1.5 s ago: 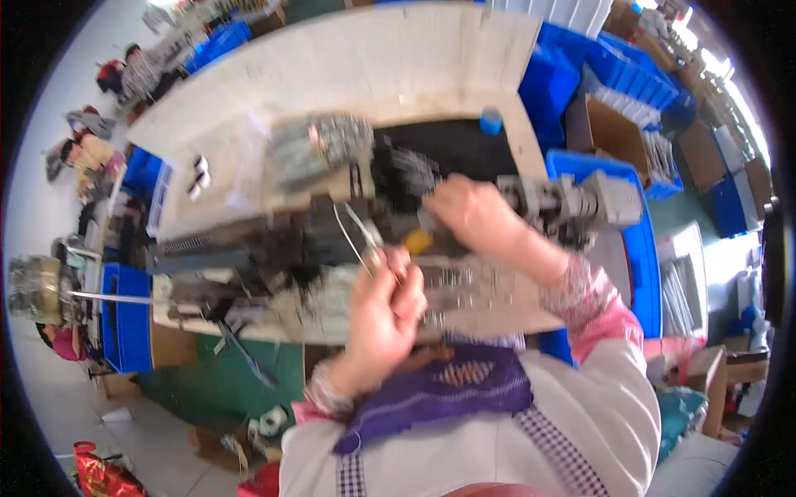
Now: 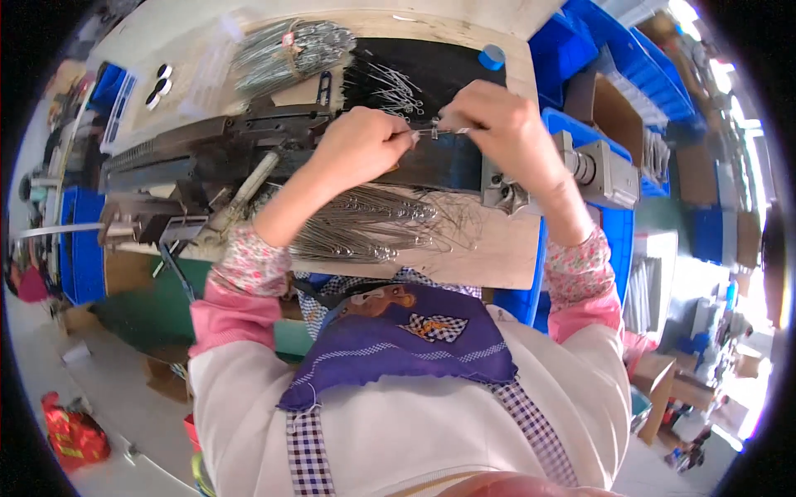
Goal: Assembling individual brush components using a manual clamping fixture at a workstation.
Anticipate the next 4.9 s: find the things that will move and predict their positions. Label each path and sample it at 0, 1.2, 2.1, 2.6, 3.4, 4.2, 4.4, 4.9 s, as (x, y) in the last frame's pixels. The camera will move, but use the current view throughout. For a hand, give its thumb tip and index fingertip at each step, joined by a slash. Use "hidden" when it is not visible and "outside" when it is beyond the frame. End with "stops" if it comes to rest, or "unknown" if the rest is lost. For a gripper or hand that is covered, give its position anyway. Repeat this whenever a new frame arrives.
U-shaped metal wire: (425, 132) hidden (389, 124) stops
yellow bristle holder: (391, 167) (391, 167) (391, 167) (410, 171) hidden (393, 129) (413, 135) (381, 111)
small flat metal plate: hidden (363, 128) (410, 155) (420, 169) (439, 217) (410, 106) (416, 105) hidden
pale metal clamp lever: (252, 183) (341, 179) stops
left hand: (416, 142)/(405, 149) (380, 187)/(370, 174) (226, 214)/(244, 211) (250, 195)/(266, 199) (404, 131)/(413, 149) (384, 132)/(401, 148) (385, 135)/(413, 142) (338, 126)/(408, 116)
right hand: (460, 121)/(457, 118) (374, 130)/(370, 129) (418, 163)/(419, 149) (428, 180)/(428, 159) (457, 215)/(458, 207) (402, 120)/(393, 117) (406, 124)/(396, 124) (415, 140)/(391, 120)

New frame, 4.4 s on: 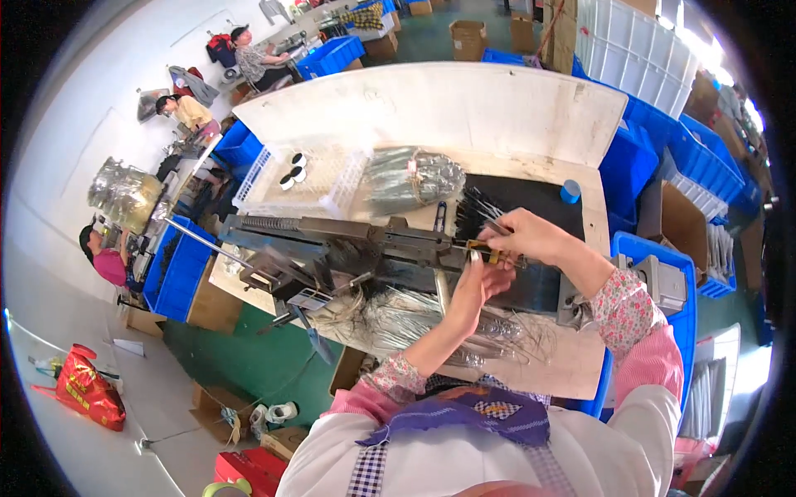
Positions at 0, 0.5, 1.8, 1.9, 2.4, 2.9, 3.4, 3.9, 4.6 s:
yellow bristle holder: (494, 252) (472, 236) (467, 247) (467, 247) (465, 248) (467, 246) (462, 241) (483, 249) (496, 282)
small flat metal plate: (496, 227) hidden (465, 235) (466, 236) (460, 236) (464, 234) hidden hidden hidden
blue-handled lever: (313, 338) (313, 338) (313, 338) (313, 338) (313, 338) (313, 338) (313, 338) (313, 338) (260, 346)
left hand: (472, 251)/(494, 258) (437, 242)/(490, 237) (418, 243)/(469, 239) (419, 243)/(468, 238) (417, 247)/(469, 239) (416, 242)/(467, 241) (415, 247)/(460, 251) (466, 255)/(481, 251) (270, 362)/(240, 352)
right hand: (489, 243)/(481, 243) (495, 256)/(478, 240) (483, 237)/(476, 231) (487, 239)/(479, 233) (475, 238)/(468, 234) (482, 234)/(475, 228) (483, 250)/(477, 233) (530, 331)/(535, 315) (551, 362)/(565, 356)

